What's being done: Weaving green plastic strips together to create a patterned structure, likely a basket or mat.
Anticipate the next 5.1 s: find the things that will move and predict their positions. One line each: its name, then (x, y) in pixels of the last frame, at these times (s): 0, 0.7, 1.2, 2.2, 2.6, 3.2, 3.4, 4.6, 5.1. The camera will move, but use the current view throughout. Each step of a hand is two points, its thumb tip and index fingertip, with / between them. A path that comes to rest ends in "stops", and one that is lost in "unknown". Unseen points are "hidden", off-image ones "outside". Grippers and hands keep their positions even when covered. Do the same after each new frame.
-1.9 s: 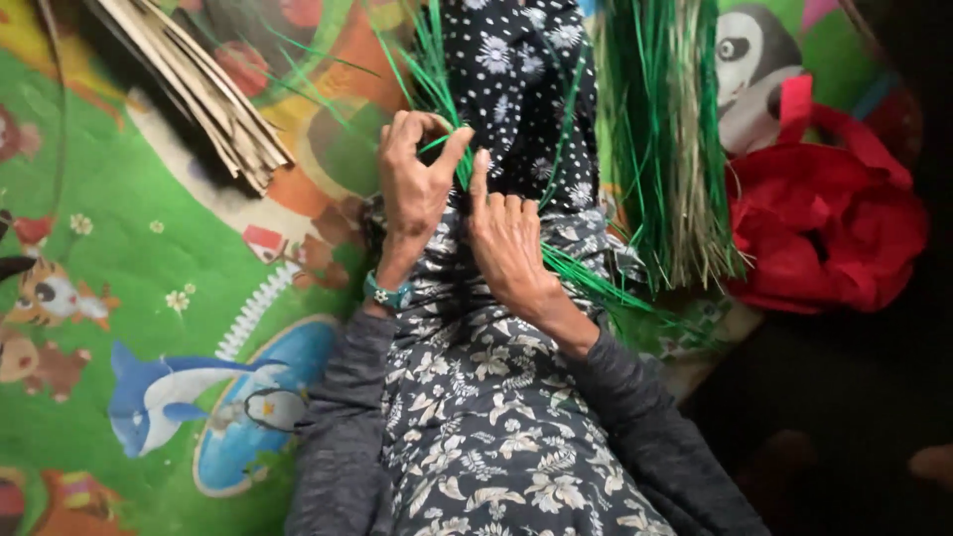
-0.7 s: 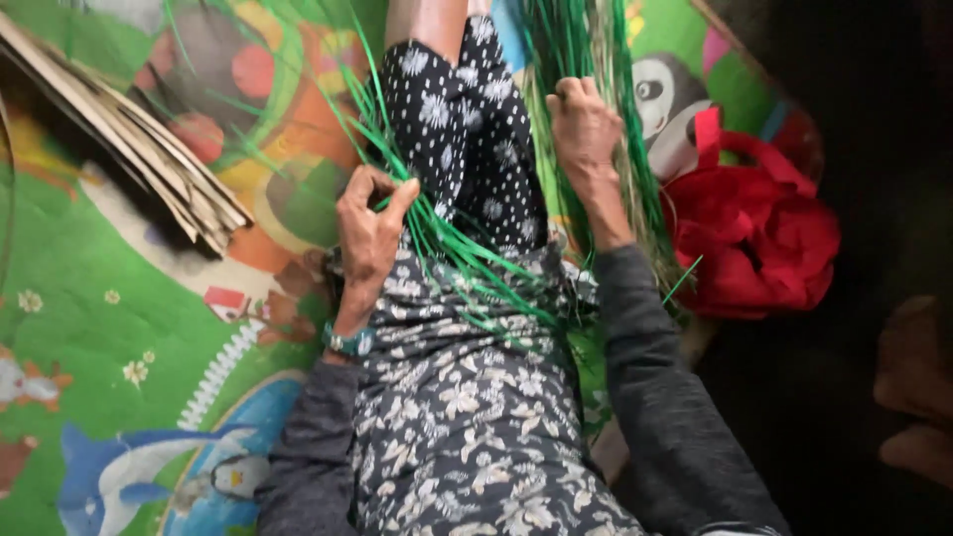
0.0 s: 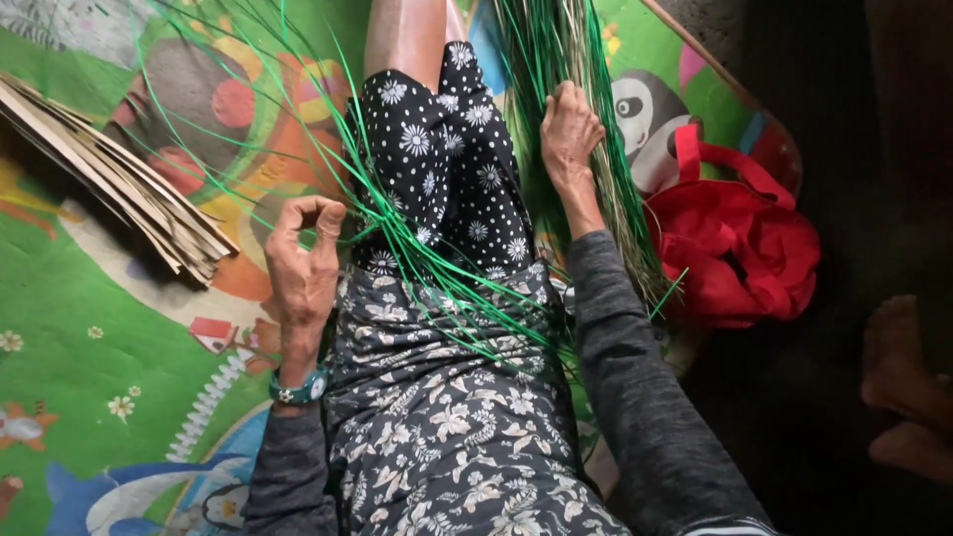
partly woven bunch of green strips: (387, 219) (383, 224) (388, 229) (384, 227) (387, 229) (385, 228) (381, 228) (353, 253) (353, 253)
single long green plastic strip: hidden hidden hidden hidden hidden (584, 84) (577, 89) (409, 253) (401, 234)
left hand: (342, 211)/(334, 214) (344, 220)/(339, 225) (352, 220)/(347, 226) (345, 221)/(343, 229) (340, 224)/(341, 228) (341, 226)/(339, 231) (340, 226)/(337, 233) (392, 247)/(401, 245) (375, 259)/(400, 233)
right hand: (556, 99)/(561, 102) (611, 107)/(622, 104) (601, 113)/(611, 126) (574, 120)/(573, 100) (563, 114)/(567, 112) (581, 73)/(581, 60) (573, 68)/(570, 67) (420, 254)/(415, 267) (403, 235)/(406, 234)

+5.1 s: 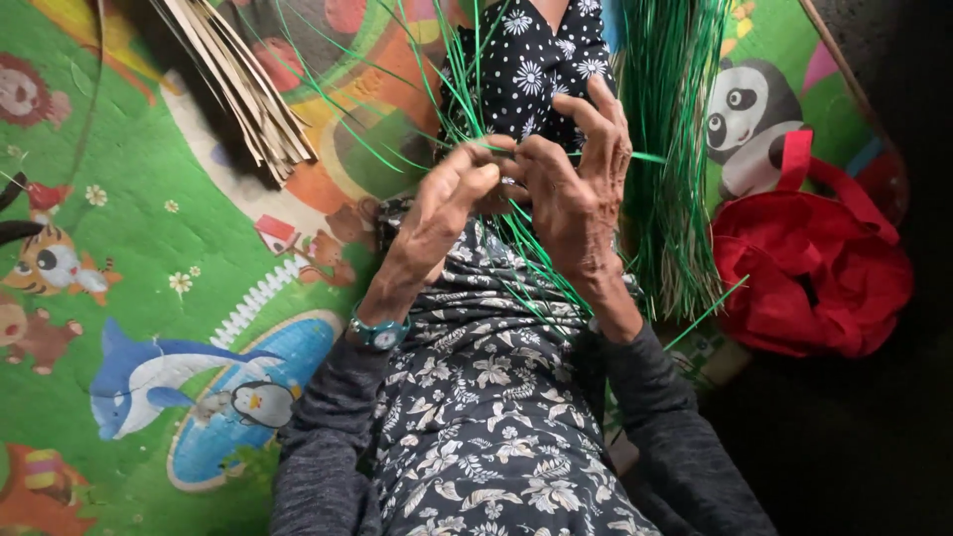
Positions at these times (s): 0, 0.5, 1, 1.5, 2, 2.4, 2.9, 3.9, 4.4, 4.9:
single long green plastic strip: (514, 150) (460, 152) (408, 168) (417, 161) (450, 181) (474, 257) (534, 185) (496, 122) (488, 146) (439, 153)
left hand: (487, 166)/(512, 149) (413, 107)/(453, 104) (315, 18)/(339, 27) outside/(320, 9) (234, 18)/(288, 43) (314, 103)/(340, 108) (295, 106)/(323, 108) (172, 58)/(193, 45) (117, 71)/(154, 56) unknown
right hand: (511, 154)/(517, 153) (458, 245)/(445, 242) (487, 329)/(492, 319) (534, 395)/(531, 375) (622, 339)/(618, 325) (642, 465)/(623, 434) (745, 225)/(741, 223) (796, 144)/(786, 136) (736, 167)/(727, 177) (517, 162)/(507, 153)

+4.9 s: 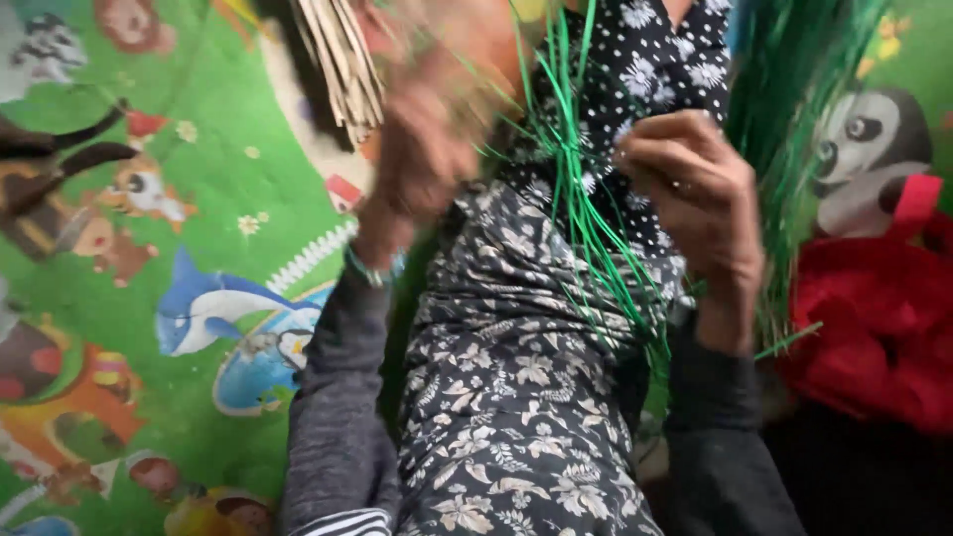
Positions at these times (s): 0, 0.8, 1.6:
single long green plastic strip: (555, 150) (471, 144) (592, 141)
right hand: (649, 178)/(643, 166) (595, 154)/(600, 149) (697, 84)/(695, 58)

